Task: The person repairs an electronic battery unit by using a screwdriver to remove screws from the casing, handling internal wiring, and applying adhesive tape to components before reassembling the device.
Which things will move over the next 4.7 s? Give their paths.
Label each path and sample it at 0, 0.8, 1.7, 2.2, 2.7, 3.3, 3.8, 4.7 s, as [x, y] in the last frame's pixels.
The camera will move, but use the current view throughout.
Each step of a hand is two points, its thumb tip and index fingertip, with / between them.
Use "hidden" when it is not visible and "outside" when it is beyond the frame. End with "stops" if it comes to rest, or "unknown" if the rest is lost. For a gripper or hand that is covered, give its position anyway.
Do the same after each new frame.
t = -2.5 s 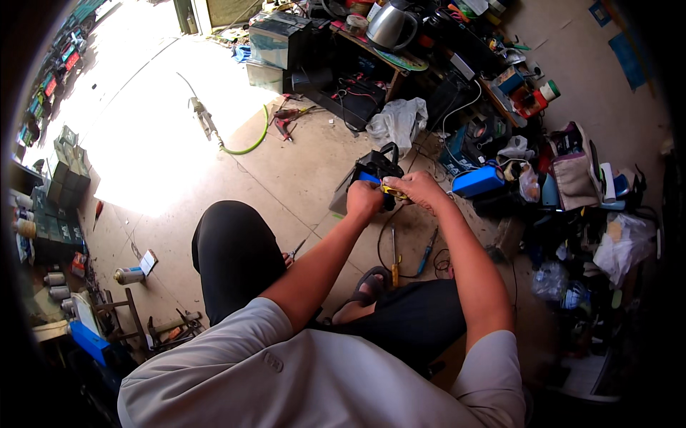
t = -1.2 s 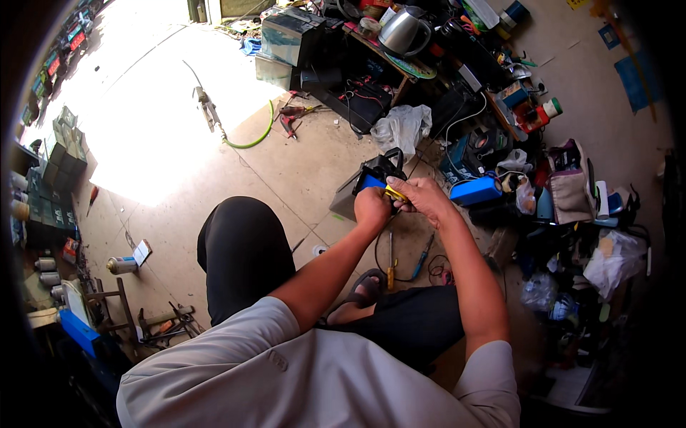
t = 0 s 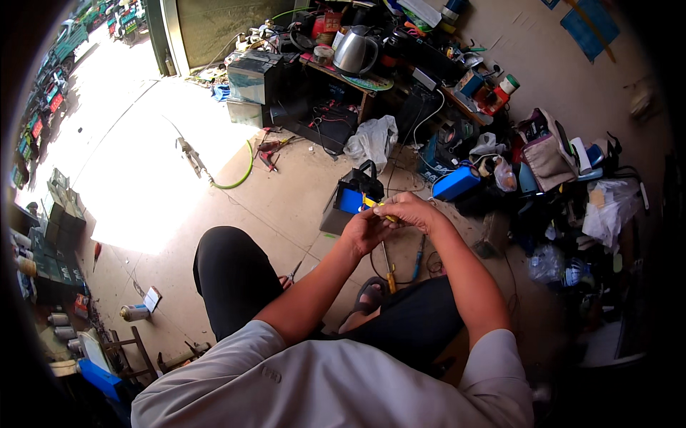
yellow tape roll: [390, 217] [307, 297] [380, 239] [364, 239] hidden hidden hidden hidden
strip of yellow tape: [371, 202] [356, 198] [353, 199] [355, 198] [355, 199] [359, 195] [363, 199] [365, 198]
left hand: [377, 205]/[387, 207] [362, 200]/[368, 201] [347, 198]/[351, 201] [347, 195]/[351, 199] [346, 192]/[352, 196] [359, 200]/[354, 191] [361, 200]/[355, 194] [364, 200]/[366, 198]
right hand: [378, 209]/[380, 214] [318, 293]/[318, 279] [379, 248]/[388, 235] [368, 202]/[370, 200] [363, 200]/[366, 200] [369, 200]/[370, 197] stops

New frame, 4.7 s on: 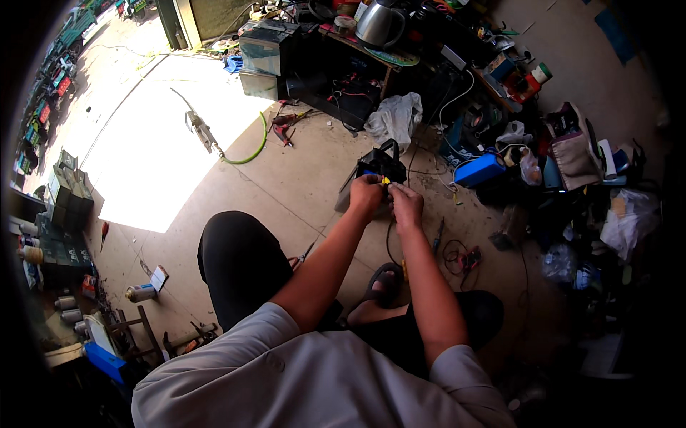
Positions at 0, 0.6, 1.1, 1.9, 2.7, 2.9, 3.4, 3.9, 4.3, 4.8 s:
right hand: [391, 184]/[390, 184] [397, 179]/[397, 179] [392, 181]/[390, 189] [400, 178]/[397, 179] [405, 181]/[403, 181] [405, 180]/[403, 181] [385, 178]/[387, 175] [397, 181]/[395, 178] [391, 183]/[390, 184] [389, 182]/[386, 186]

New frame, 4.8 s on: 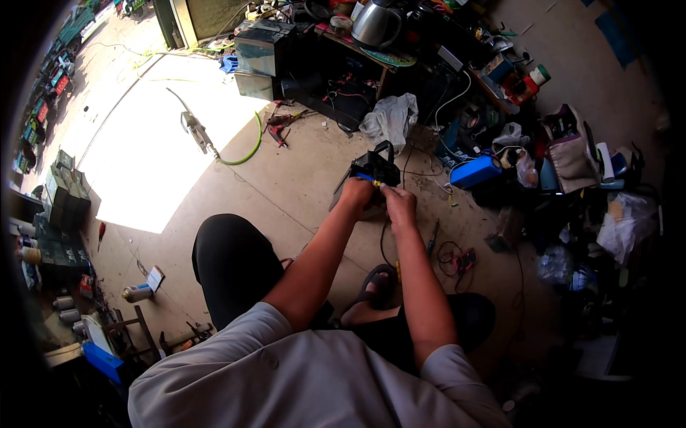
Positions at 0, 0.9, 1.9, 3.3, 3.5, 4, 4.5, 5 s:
left hand: [376, 185]/[377, 186] [375, 184]/[377, 187] [376, 183]/[377, 187] [377, 187]/[366, 174] [375, 187]/[369, 179] [375, 186]/[373, 186] stops
right hand: [383, 184]/[380, 188] [395, 185]/[395, 188] [388, 187]/[386, 189] [399, 178]/[397, 173] [392, 182]/[391, 178] [385, 185]/[386, 182] stops

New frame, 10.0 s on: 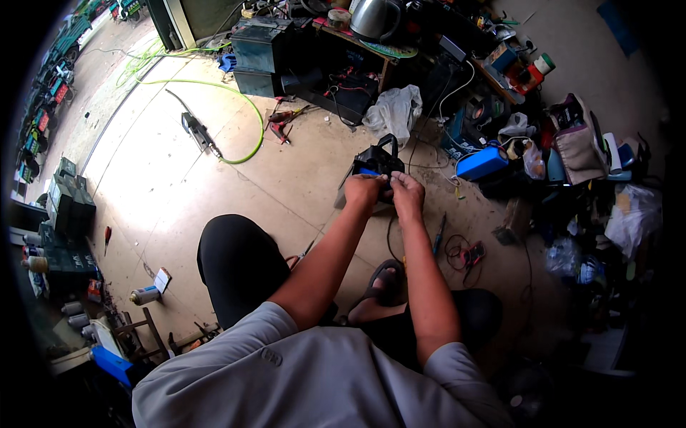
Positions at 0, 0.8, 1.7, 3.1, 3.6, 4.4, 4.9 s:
left hand: [383, 174]/[383, 182] [384, 181]/[384, 181] [377, 180]/[378, 181] [373, 190]/[359, 172] [381, 191]/[359, 169] [368, 190]/[358, 178] [360, 189]/[355, 180]
right hand: [392, 177]/[392, 171] [391, 174]/[389, 172] [404, 154]/[405, 157] [401, 158]/[407, 155] [395, 164]/[401, 164] [391, 179]/[401, 168] [391, 182]/[399, 169]

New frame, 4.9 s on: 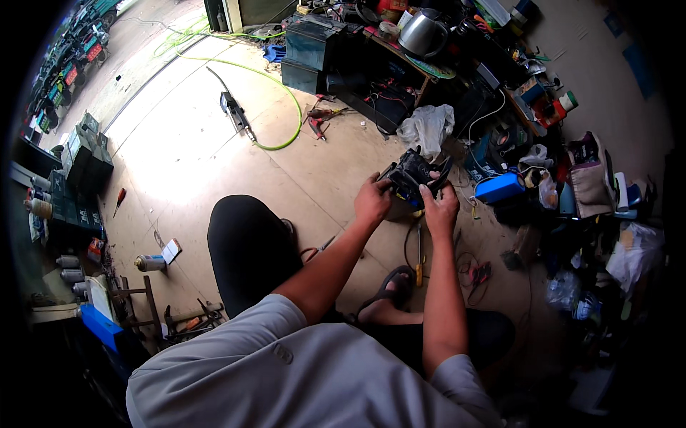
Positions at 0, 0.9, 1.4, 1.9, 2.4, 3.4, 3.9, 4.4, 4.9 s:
left hand: [392, 191]/[388, 182] [396, 194]/[385, 180] [397, 193]/[386, 180] [401, 197]/[389, 176] [403, 198]/[390, 176] [404, 195]/[389, 183] [407, 195]/[386, 182] [402, 196]/[386, 185] [395, 194]/[386, 186]
right hand: [425, 187]/[433, 177] [427, 190]/[431, 181] [428, 196]/[432, 189] [430, 198]/[433, 188] [429, 198]/[432, 188] [429, 199]/[432, 192] [429, 196]/[432, 190] stops

